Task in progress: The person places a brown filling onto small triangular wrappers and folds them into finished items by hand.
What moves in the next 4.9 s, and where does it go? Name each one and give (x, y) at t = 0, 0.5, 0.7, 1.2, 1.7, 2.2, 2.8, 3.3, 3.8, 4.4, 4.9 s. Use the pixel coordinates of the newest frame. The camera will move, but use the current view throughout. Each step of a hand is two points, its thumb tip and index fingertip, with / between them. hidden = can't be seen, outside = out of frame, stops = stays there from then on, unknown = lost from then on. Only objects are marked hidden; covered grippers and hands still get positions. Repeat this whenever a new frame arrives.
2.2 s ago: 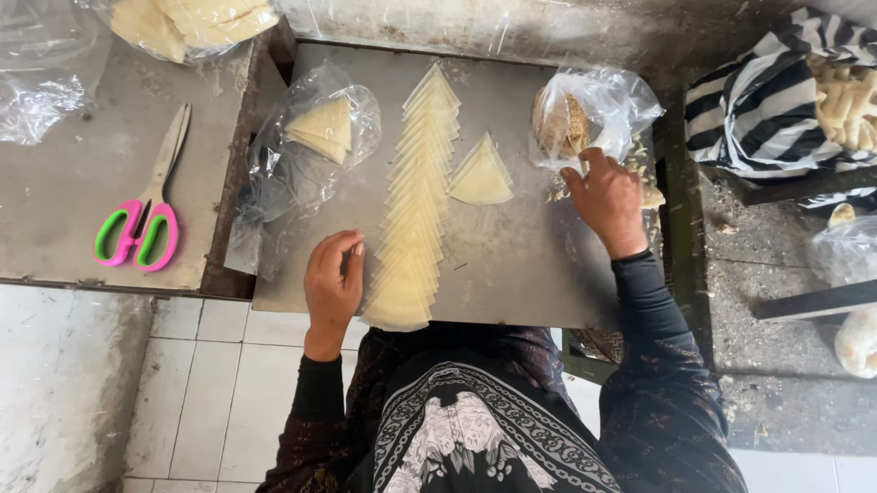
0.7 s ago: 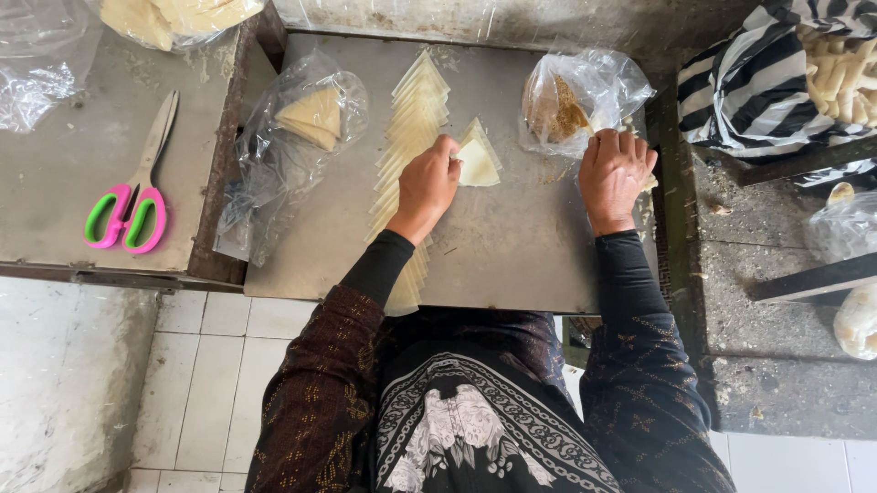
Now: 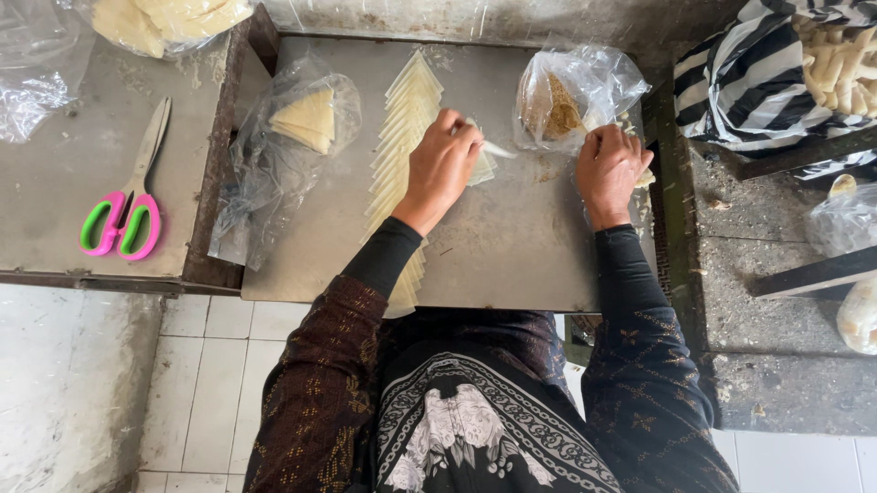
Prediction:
triangular pastry wrapper: (491, 148) (496, 229) (481, 242) (477, 244) stops
small cream-colored spoon: (573, 116) (586, 132) (561, 168) (500, 244) (491, 246) (569, 155) (561, 115) stops
left hand: (477, 145)/(472, 146) (478, 248)/(480, 239) (459, 265)/(462, 251) (447, 270)/(457, 254) (450, 270)/(455, 253) (451, 268)/(455, 247) (459, 262)/(464, 240) (464, 263)/(465, 245) (464, 264)/(465, 249) stops
right hand: (594, 138)/(593, 143) (614, 142)/(611, 145) (593, 180)/(590, 181) (528, 254)/(528, 248) (532, 262)/(518, 250) (601, 175)/(598, 169) (528, 248)/(525, 228) (500, 261)/(494, 251) (484, 262)/(482, 249) (487, 269)/(480, 254) (492, 268)/(479, 252)

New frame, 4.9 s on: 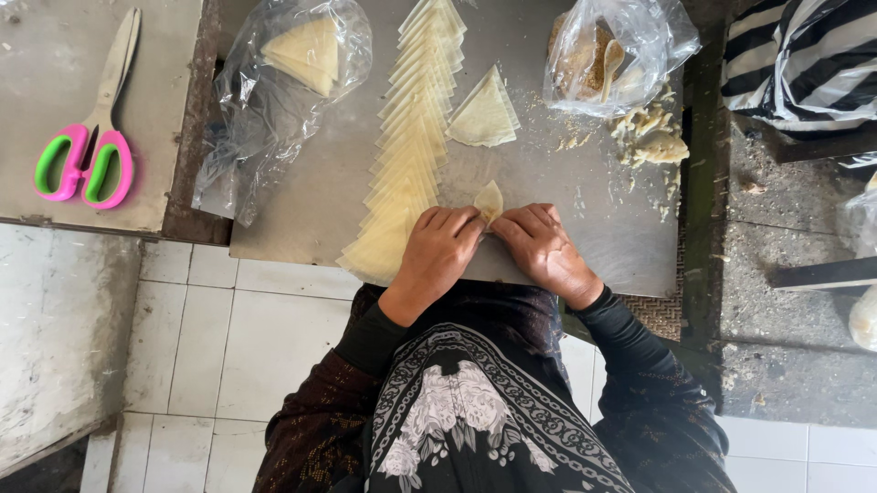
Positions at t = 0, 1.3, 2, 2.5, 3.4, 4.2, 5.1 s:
triangular pastry wrapper: (489, 205) (496, 210) (493, 204) (488, 205) (491, 199) (495, 181) hidden
left hand: (480, 236)/(482, 219) (478, 230)/(484, 223) (472, 219)/(476, 214) (475, 213)/(477, 208) (481, 199)/(482, 194) (357, 267)/(341, 250) (364, 257)/(346, 237)
right hand: (506, 239)/(494, 221) (498, 232)/(496, 220) (495, 227)/(496, 212) (498, 219)/(497, 205) (512, 222)/(501, 195) (504, 191)/(505, 177) outside

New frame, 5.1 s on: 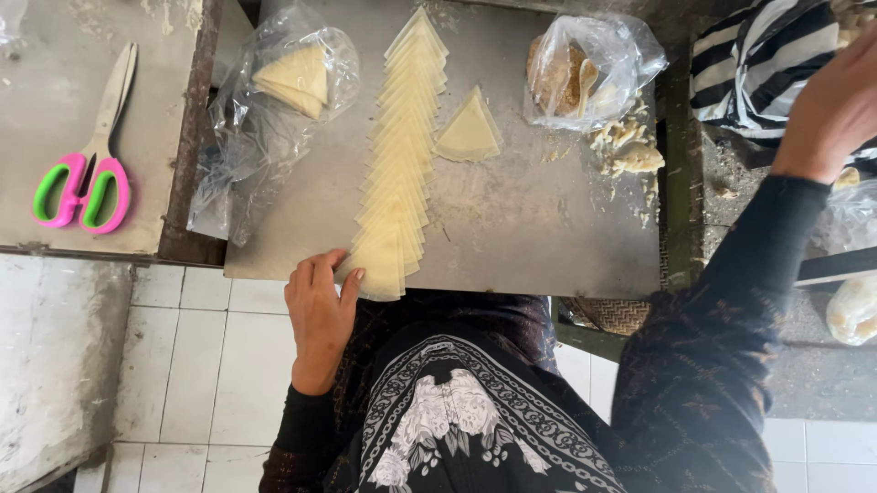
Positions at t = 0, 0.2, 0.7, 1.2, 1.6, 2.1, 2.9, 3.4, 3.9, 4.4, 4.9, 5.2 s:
triangular pastry wrapper: hidden hidden hidden hidden hidden hidden (400, 228) (403, 216) (431, 217) (471, 182) (475, 197) (478, 197)
small stack of triangular wrappers: (378, 270) (378, 270) (383, 257) (399, 240) (487, 84) (476, 106) (469, 111) stops
left hand: (362, 271)/(344, 252) (370, 265)/(355, 249) (372, 257)/(362, 246) (393, 219)/(384, 211) (483, 54)/(478, 47) (463, 94)/(451, 87) (380, 229)/(364, 217) (382, 212)/(371, 210) (410, 199)/(404, 196) (452, 196)/(450, 187) (457, 203)/(450, 197) (461, 206)/(455, 197)
right hand: (840, 45)/(834, 41) (743, 86)/(730, 88) (573, 196)/(574, 187) (577, 198)/(577, 190) (580, 200)/(580, 193) (578, 201)/(578, 195) (547, 213)/(547, 199) (405, 255)/(403, 226) (444, 210)/(445, 201) (481, 208)/(475, 196) (503, 206)/(498, 185) (584, 105)/(596, 101)

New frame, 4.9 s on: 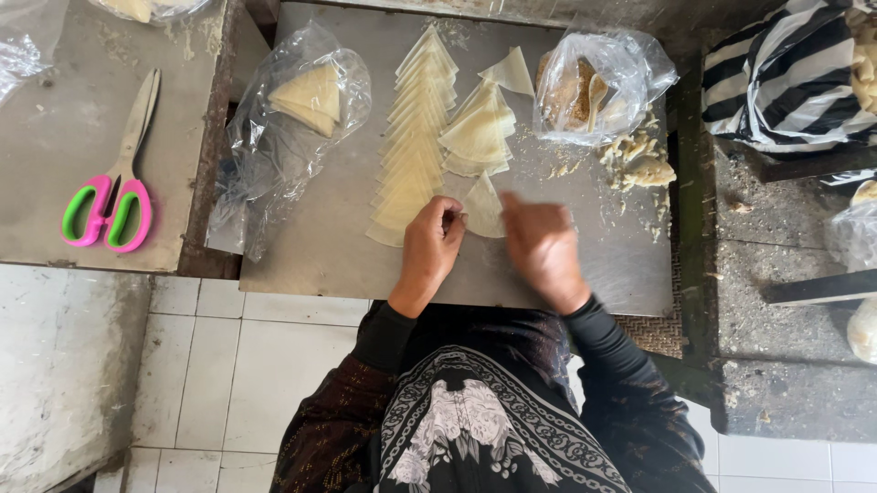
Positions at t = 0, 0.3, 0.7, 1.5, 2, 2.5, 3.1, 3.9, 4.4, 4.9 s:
small cream-colored spoon: (596, 100) (596, 102) (607, 99) (615, 127) (508, 217) (502, 212) (607, 111) stops
right hand: (510, 218)/(505, 198) (590, 119)/(602, 115) (609, 116)/(623, 111) (631, 147)/(633, 141) (532, 231)/(533, 223) (535, 234)/(532, 225) (623, 130)/(630, 114) (511, 231)/(510, 223) (511, 234)/(509, 221) (511, 224)/(504, 210)

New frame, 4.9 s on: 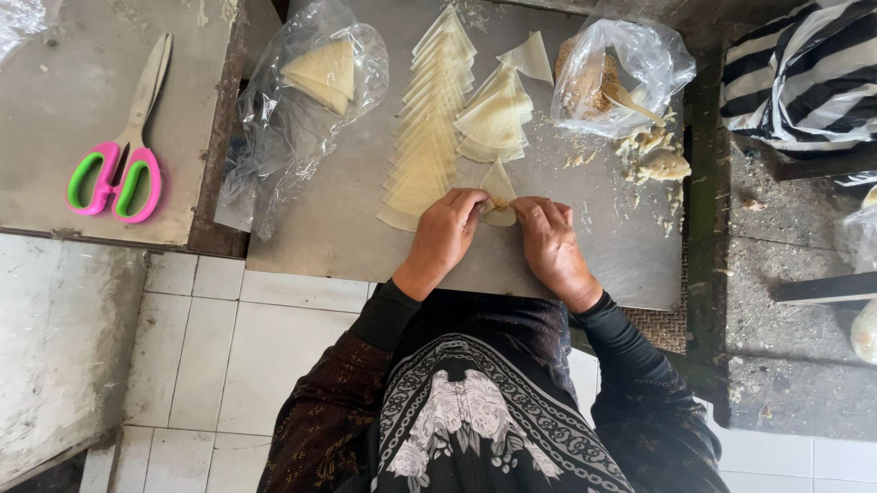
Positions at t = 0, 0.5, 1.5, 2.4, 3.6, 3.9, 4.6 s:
triangular pastry wrapper: (497, 197) (497, 193) (495, 186) (495, 187) (496, 187) (496, 186) (501, 178)
right hand: (522, 216)/(516, 202) (510, 214)/(518, 193) (498, 223)/(498, 204) (506, 213)/(502, 201) (495, 212)/(500, 206) (501, 206)/(502, 201) (509, 199)/(506, 189)

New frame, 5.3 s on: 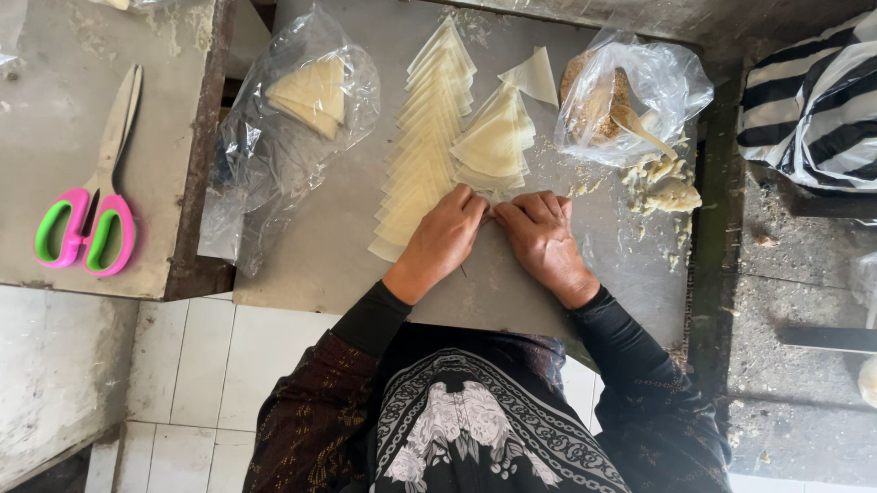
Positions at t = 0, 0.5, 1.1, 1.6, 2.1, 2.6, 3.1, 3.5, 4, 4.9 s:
black-and-white striped plastic bag: (813, 110) (813, 110) (813, 110) (813, 110) (813, 110) (869, 100) (862, 92) (866, 97) (865, 96) hidden
left hand: (478, 219)/(480, 210) (475, 227)/(475, 216) (473, 219)/(473, 207) (469, 210)/(467, 198) (465, 202)/(463, 194) (467, 204)/(466, 198) stops
right hand: (500, 221)/(497, 207) (512, 243)/(498, 201) (496, 218)/(493, 200) outside (562, 182)/(566, 162) outside outside outside outside unknown

